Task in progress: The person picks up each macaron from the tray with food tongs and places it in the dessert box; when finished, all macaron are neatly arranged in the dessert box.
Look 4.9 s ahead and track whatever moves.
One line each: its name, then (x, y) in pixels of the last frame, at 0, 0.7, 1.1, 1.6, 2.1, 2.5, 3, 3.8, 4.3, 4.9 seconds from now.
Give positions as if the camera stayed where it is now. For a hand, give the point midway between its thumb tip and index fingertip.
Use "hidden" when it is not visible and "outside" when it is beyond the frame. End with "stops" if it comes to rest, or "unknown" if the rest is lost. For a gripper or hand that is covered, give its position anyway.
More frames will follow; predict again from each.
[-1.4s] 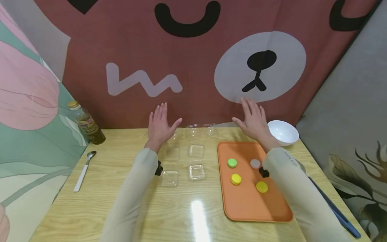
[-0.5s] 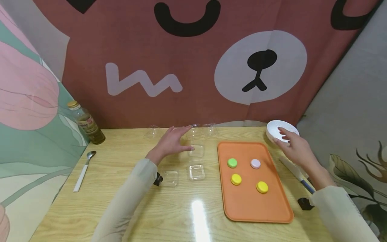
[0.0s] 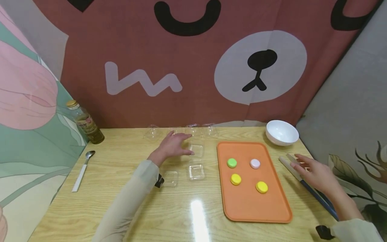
food tongs with blue handles: (314, 190) (314, 190) (312, 185) (312, 185) (312, 182) (312, 181) (310, 176) (289, 168) (278, 168) (267, 170)
right hand: (295, 160) (309, 178) (309, 182) (310, 182) (312, 180) (313, 179) (309, 174) (286, 166) (275, 166) (265, 169)

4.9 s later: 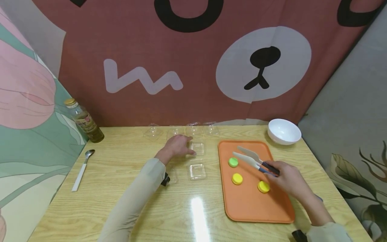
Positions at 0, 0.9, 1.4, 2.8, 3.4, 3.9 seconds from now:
food tongs with blue handles: (271, 171) (266, 174) (266, 175) (266, 171) (256, 162) (247, 157)
green macaron: (233, 162) (233, 162) (233, 162) (234, 157) (224, 148) (216, 144)
right hand: (268, 169) (262, 173) (262, 174) (262, 171) (252, 161) (243, 156)

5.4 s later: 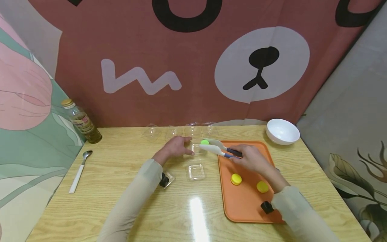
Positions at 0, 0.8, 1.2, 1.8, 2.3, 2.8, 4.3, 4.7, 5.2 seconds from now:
food tongs with blue handles: (234, 155) (230, 154) (229, 154) (228, 153) (230, 151) (242, 152) (287, 175) (289, 178) (288, 181)
right hand: (231, 154) (227, 154) (226, 153) (225, 153) (227, 152) (238, 151) (283, 174) (286, 177) (285, 179)

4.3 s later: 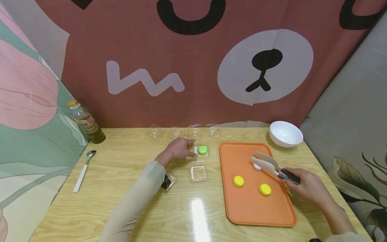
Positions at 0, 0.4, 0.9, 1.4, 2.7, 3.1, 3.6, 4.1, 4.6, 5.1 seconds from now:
food tongs with blue handles: (290, 177) (292, 180) (291, 183) (290, 184) (267, 162) (250, 155) (239, 150) (226, 148) (214, 149) (207, 151)
pale pink macaron: (258, 165) (258, 165) (258, 165) (256, 162) (234, 145) (218, 141) (208, 138) (194, 139) (184, 142) (177, 145)
left hand: (198, 148) (198, 148) (198, 148) (198, 148) (175, 145) (171, 149) stops
right hand: (286, 176) (289, 179) (288, 181) (286, 183) (264, 162) (247, 154) (235, 149) (221, 148) (210, 150) (203, 151)

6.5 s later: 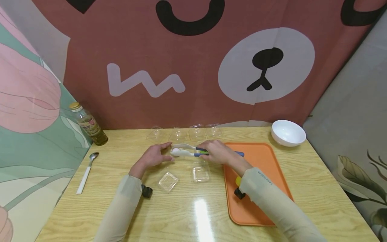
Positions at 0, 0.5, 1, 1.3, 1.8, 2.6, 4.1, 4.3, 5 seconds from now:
food tongs with blue handles: (204, 152) (206, 151) (215, 150) (228, 150) (251, 156) (275, 175) (282, 193) (280, 192) (278, 188)
clear square dessert box base: (169, 182) (169, 182) (169, 182) (169, 182) (169, 182) (171, 178) (174, 175) stops
left hand: (174, 150) (174, 150) (170, 150) (163, 154) (165, 171) (171, 176) (171, 171) (171, 172) unknown
right hand: (199, 152) (201, 151) (212, 149) (224, 149) (246, 155) (271, 175) (276, 193) (275, 193) (273, 188)

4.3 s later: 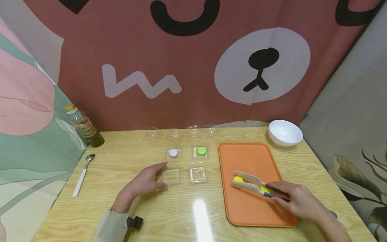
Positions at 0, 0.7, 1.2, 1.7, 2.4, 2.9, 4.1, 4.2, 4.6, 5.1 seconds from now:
food tongs with blue handles: (277, 193) (275, 189) (261, 174) (244, 165) (223, 161) (212, 165) (206, 171) stops
yellow macaron: (238, 182) (237, 176) (225, 161) (209, 155) (188, 157) (180, 164) (173, 174) stops
right hand: (272, 194) (270, 189) (256, 173) (239, 164) (217, 162) (208, 166) (199, 172) stops

